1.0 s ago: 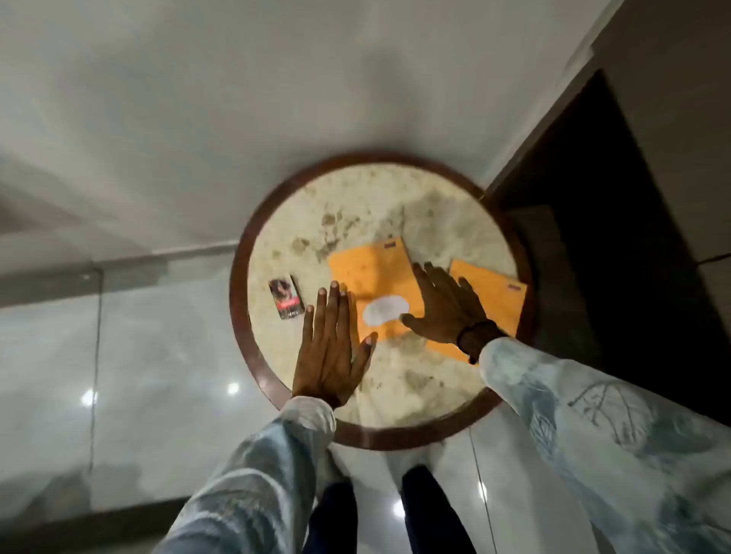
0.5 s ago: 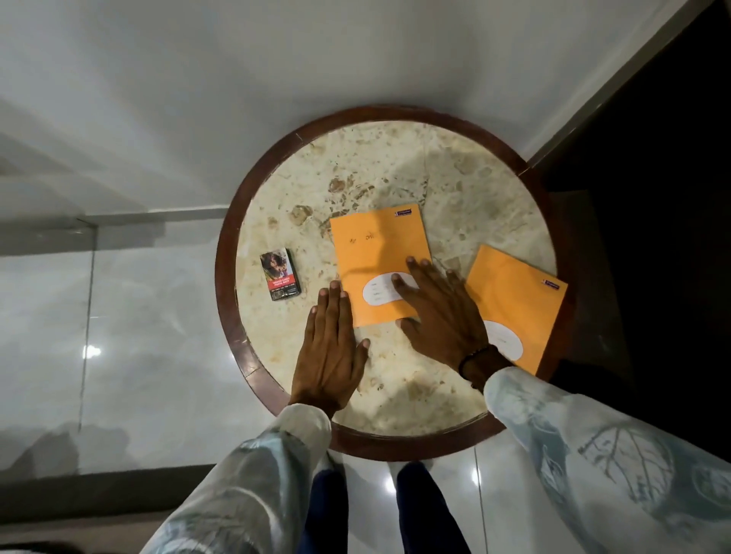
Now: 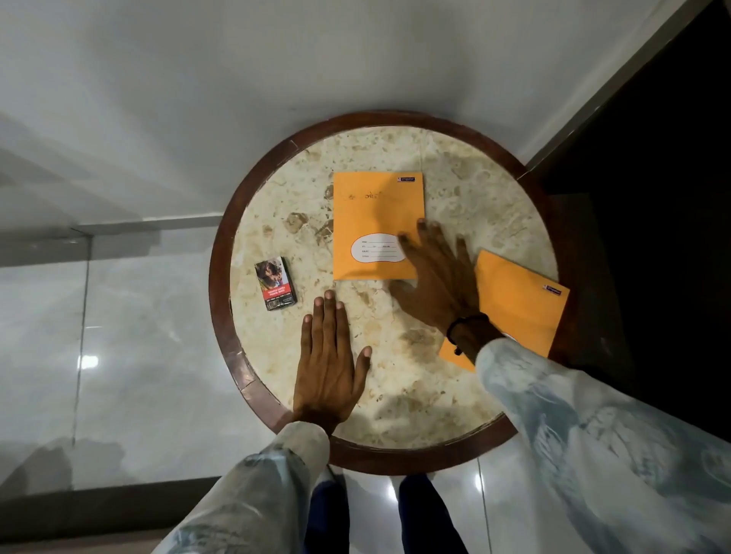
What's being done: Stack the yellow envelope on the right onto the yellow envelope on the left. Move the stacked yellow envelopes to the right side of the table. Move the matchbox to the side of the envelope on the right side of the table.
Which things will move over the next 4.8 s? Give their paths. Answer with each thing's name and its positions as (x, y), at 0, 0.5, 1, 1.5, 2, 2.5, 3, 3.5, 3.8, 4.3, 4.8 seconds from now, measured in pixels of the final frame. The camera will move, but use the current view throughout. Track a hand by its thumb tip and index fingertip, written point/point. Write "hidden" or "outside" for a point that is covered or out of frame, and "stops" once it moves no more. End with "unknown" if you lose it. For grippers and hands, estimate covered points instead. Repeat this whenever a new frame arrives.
yellow envelope with white label: (378, 225) (373, 226) (373, 226) (373, 226) (373, 226) (430, 179) (380, 158) hidden hidden hidden hidden
yellow envelope with white label: (514, 308) (506, 321) (534, 300) (401, 223) (375, 221) (385, 216) (379, 190) (478, 223) (485, 228) (484, 229) (460, 235)
left hand: (362, 346)/(335, 303) (364, 348)/(336, 306) (366, 349)/(336, 307) (365, 347)/(337, 304) (361, 339)/(336, 303) (364, 222)/(355, 216) (341, 214)/(340, 191) (441, 238)/(427, 236) (439, 239)/(432, 239) (412, 239)/(398, 235) (293, 342)/(234, 310)
right hand: (394, 280)/(406, 232) (480, 332)/(572, 323) (555, 299)/(577, 290) (435, 214)/(441, 203) (420, 214)/(422, 231) (398, 213)/(410, 219) (391, 213)/(410, 188) (490, 241)/(501, 229) (495, 241)/(508, 242) (487, 230)/(507, 217) (259, 292)/(282, 254)

